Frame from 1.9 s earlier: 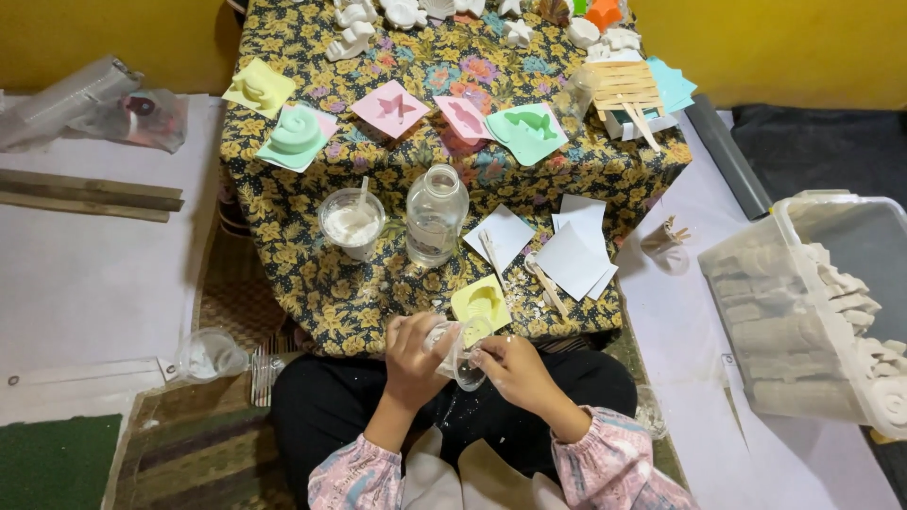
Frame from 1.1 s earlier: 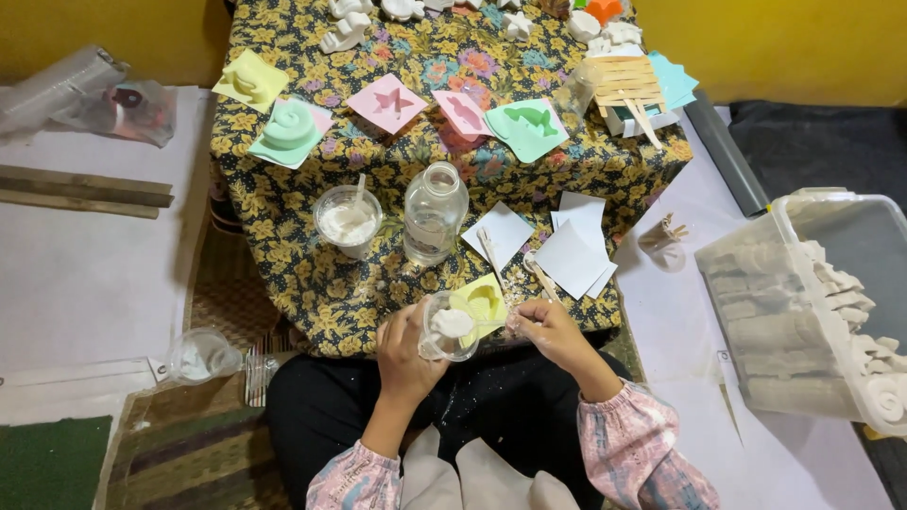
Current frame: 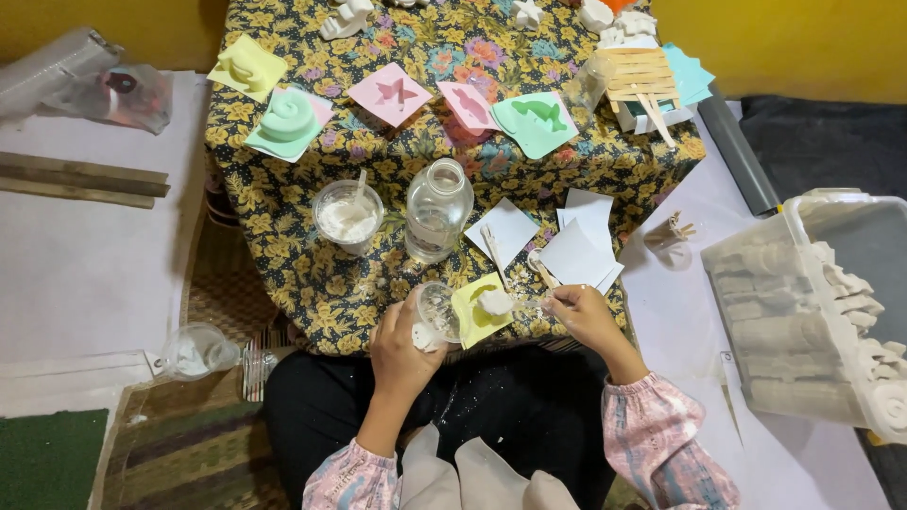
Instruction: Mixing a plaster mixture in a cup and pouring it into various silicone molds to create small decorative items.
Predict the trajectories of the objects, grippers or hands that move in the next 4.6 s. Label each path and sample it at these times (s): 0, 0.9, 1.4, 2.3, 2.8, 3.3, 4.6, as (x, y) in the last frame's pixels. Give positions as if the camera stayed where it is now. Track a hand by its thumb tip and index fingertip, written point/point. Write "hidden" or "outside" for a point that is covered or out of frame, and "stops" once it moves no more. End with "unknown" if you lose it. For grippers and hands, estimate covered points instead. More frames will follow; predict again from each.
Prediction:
clear plastic mixing cup: (434, 316) (426, 326) (438, 343) (466, 362) (466, 367) (468, 368) (469, 361)
clear plastic spoon: (522, 302) (510, 307) (526, 305) (474, 364) (472, 364) (472, 369) (482, 352)
left hand: (443, 341)/(419, 288) (453, 342)/(409, 297) (464, 342)/(421, 306) (485, 361)/(465, 328) (482, 366)/(464, 331) (481, 369)/(467, 332) (480, 352)/(481, 329)
right hand: (547, 305)/(546, 312) (526, 312)/(542, 334) (554, 315)/(553, 326) (490, 381)/(478, 367) (485, 378)/(474, 357) (486, 385)/(482, 378) (493, 352)/(487, 356)

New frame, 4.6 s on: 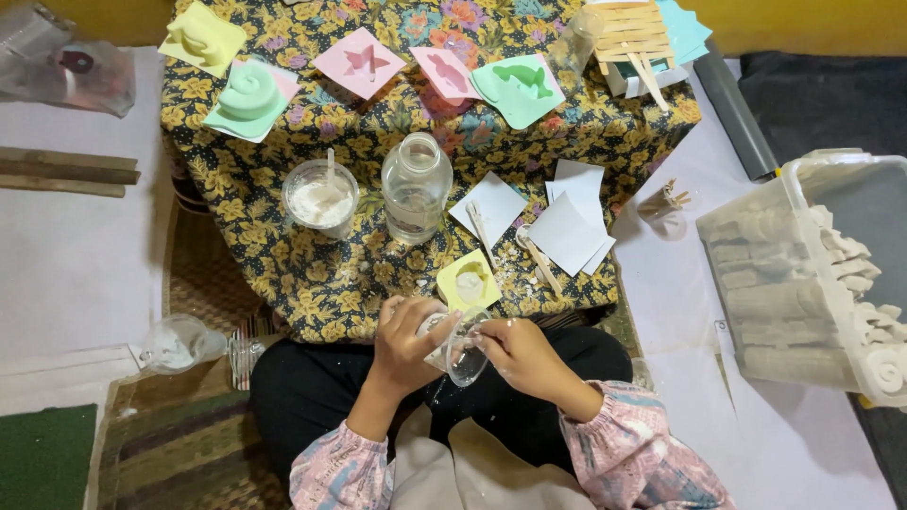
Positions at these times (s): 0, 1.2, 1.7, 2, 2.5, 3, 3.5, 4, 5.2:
clear plastic mixing cup: (453, 347) (433, 315) (409, 313) (411, 317) (409, 321) (410, 321) (411, 326) stops
clear plastic spoon: (468, 337) (474, 309) (506, 284) (502, 284) (490, 297) (492, 303) (495, 301) (496, 302) (505, 294)
left hand: (465, 338)/(464, 315) (454, 331)/(416, 281) (428, 327)/(384, 281) (433, 329)/(387, 283) (432, 333)/(386, 287) (429, 336)/(386, 290) (436, 338)/(389, 293) (437, 339)/(387, 295) (441, 346)/(391, 300)
right hand: (479, 337)/(472, 340) (509, 303)/(502, 313) (537, 280)/(529, 285) (522, 291)/(524, 291) (512, 311)/(522, 338) (514, 323)/(515, 334) (517, 322)/(528, 353) (519, 321)/(529, 348) (534, 312)/(540, 334)

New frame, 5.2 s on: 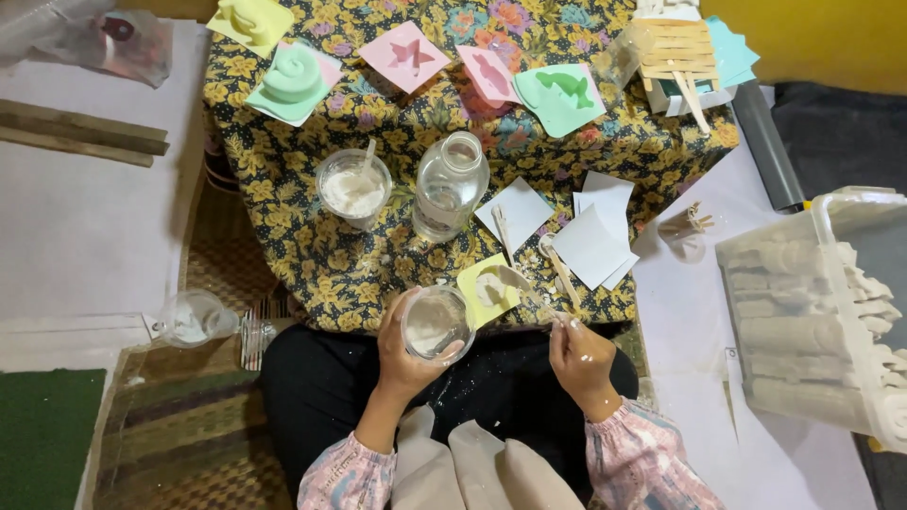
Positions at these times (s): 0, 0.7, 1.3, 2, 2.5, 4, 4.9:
clear plastic mixing cup: (435, 324) (478, 339) (482, 350) (476, 351) (469, 335) (432, 318) (433, 315)
clear plastic spoon: (531, 296) (495, 338) (492, 347) (487, 337) (488, 334) (520, 302) (527, 304)
left hand: (464, 342)/(419, 291) (496, 350)/(475, 305) (493, 342)/(486, 319) (488, 338)/(488, 325) (483, 338)/(475, 302) (454, 332)/(410, 280) (449, 320)/(409, 291)
right hand: (560, 317)/(564, 339) (519, 358)/(508, 337) (507, 363)/(503, 345) (498, 347)/(493, 342) (511, 332)/(497, 336) (542, 322)/(548, 355) (547, 327)/(554, 361)

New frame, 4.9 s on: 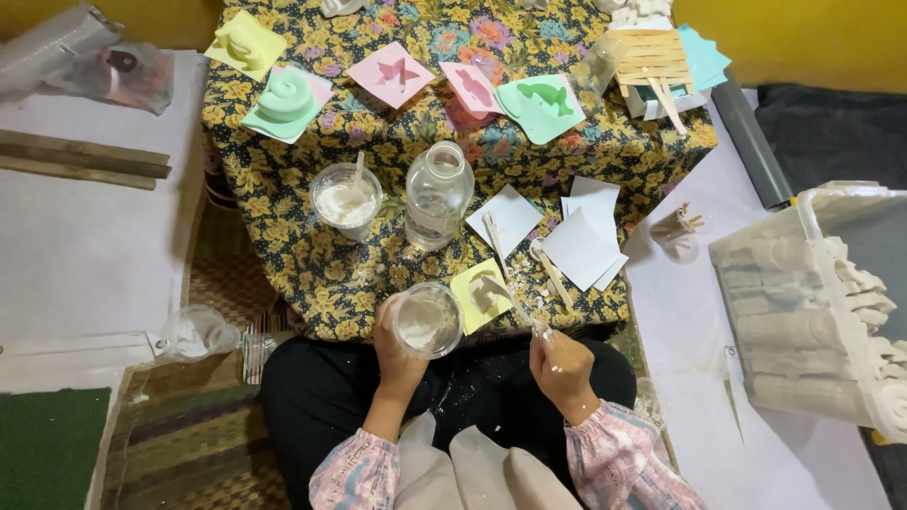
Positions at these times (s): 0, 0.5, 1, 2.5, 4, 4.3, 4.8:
clear plastic mixing cup: (427, 320) (425, 324) (426, 324) (467, 374) (467, 390) (466, 387) (466, 381)
clear plastic spoon: (516, 305) (515, 303) (519, 305) (467, 385) (476, 386) (474, 388) (490, 371)
left hand: (442, 325)/(402, 297) (444, 322)/(402, 298) (445, 320)/(408, 296) (473, 361)/(460, 329) (468, 366)/(461, 342) (466, 361)/(460, 340) (467, 357)/(463, 339)
right hand: (536, 327)/(544, 360) (536, 322)/(539, 345) (538, 318)/(541, 330) (480, 405)/(468, 383) (495, 409)/(480, 378) (494, 412)/(477, 383) (502, 381)/(506, 381)

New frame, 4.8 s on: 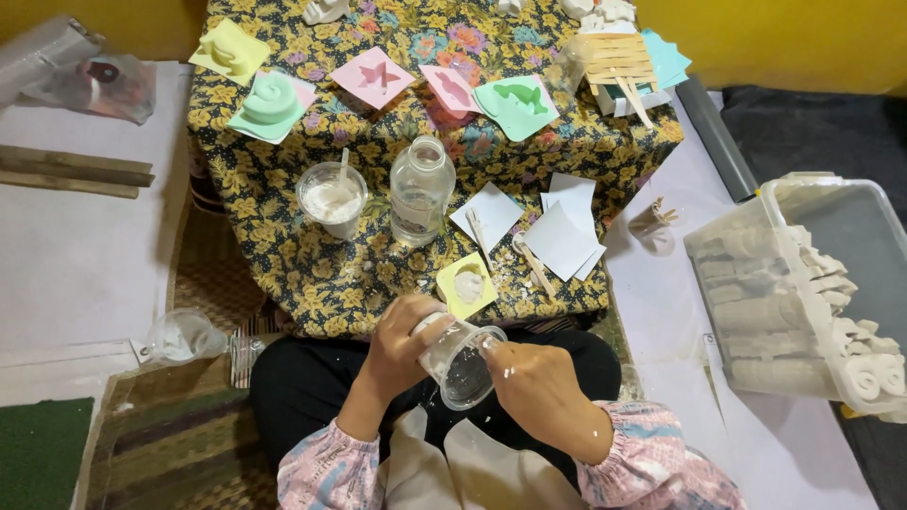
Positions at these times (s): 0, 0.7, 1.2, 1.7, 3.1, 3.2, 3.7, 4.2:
clear plastic mixing cup: (458, 360) (456, 351) (453, 348) (448, 340) (417, 309) (417, 310) (419, 312) (425, 315)
clear plastic spoon: (480, 348) (471, 346) (468, 347) (465, 342) (495, 280) (496, 281) stops
left hand: (457, 339)/(453, 318) (450, 333)/(449, 314) (443, 326)/(454, 313) (436, 330)/(442, 306) (421, 327)/(390, 294) (423, 326)/(390, 294) (429, 325)/(396, 293) (436, 324)/(403, 292)
right hand: (492, 357)/(496, 356) (484, 355)/(477, 354) (489, 347)/(478, 358) (497, 338)/(484, 345) (516, 295)/(526, 321) (516, 297)/(527, 320) (523, 296)/(534, 328) (524, 299)/(535, 329)

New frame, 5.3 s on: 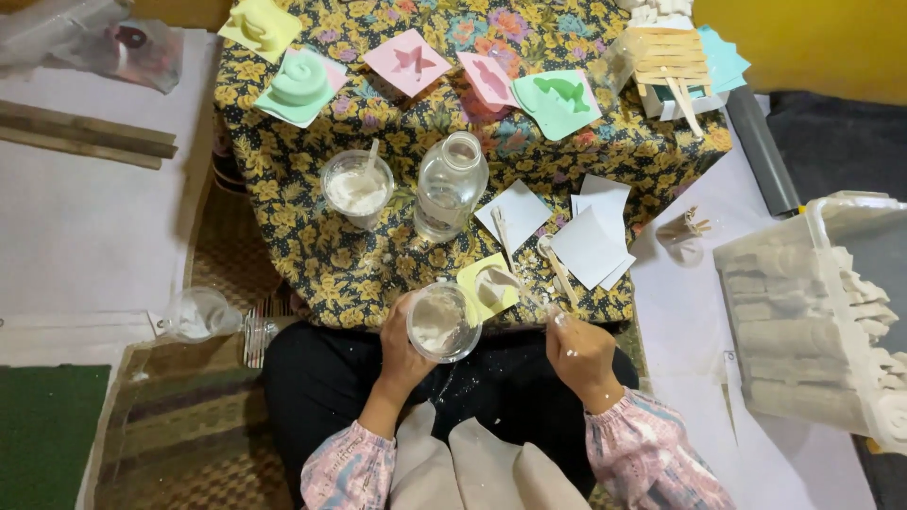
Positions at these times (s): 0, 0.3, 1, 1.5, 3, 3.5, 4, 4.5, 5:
clear plastic mixing cup: (442, 322) (443, 320) (439, 320) (439, 308) (440, 312) (451, 344) (469, 359) (468, 367) (471, 367)
clear plastic spoon: (526, 290) (530, 289) (525, 292) (521, 298) (522, 296) (514, 357) (468, 370) (471, 375) (477, 373)
left hand: (458, 330)/(427, 293) (457, 328)/(425, 293) (454, 327)/(427, 293) (448, 320)/(417, 289) (445, 323)/(417, 291) (462, 336)/(439, 305) (471, 339)/(463, 311) (476, 347)/(464, 319) (477, 347)/(468, 321)
right hand: (550, 311)/(560, 345) (556, 306)/(563, 336) (549, 308)/(559, 340) (544, 318)/(557, 349) (547, 312)/(557, 345) (557, 387)/(558, 398) (478, 387)/(469, 364) (487, 395)/(472, 373) (493, 395)/(480, 376)

